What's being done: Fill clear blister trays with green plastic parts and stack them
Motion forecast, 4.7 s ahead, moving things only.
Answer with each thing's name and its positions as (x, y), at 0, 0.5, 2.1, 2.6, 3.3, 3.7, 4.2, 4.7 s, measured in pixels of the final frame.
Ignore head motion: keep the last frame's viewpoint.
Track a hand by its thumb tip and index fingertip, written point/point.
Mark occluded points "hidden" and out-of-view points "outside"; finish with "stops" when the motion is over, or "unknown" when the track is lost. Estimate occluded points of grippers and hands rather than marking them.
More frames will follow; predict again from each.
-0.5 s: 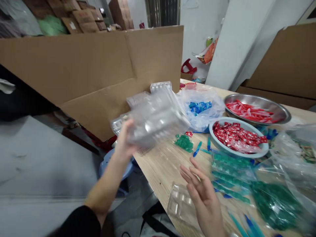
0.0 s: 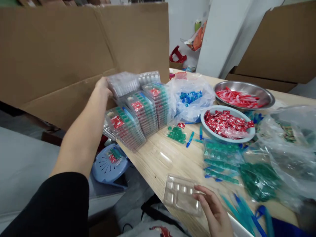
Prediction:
clear blister tray: hidden hidden (163, 171) (148, 163) (149, 165) stops
clear blister tray: hidden hidden hidden hidden (178, 184) (184, 170) (178, 175) (180, 171)
clear blister tray: (183, 194) (181, 194) (232, 194) (199, 188) (233, 202) (264, 223) (252, 226) (177, 206)
right hand: (198, 198)/(197, 188) (199, 208)/(196, 200) (246, 211)/(247, 222) (214, 202)/(210, 203) (263, 226)/(259, 229) outside outside (193, 229)/(194, 217)

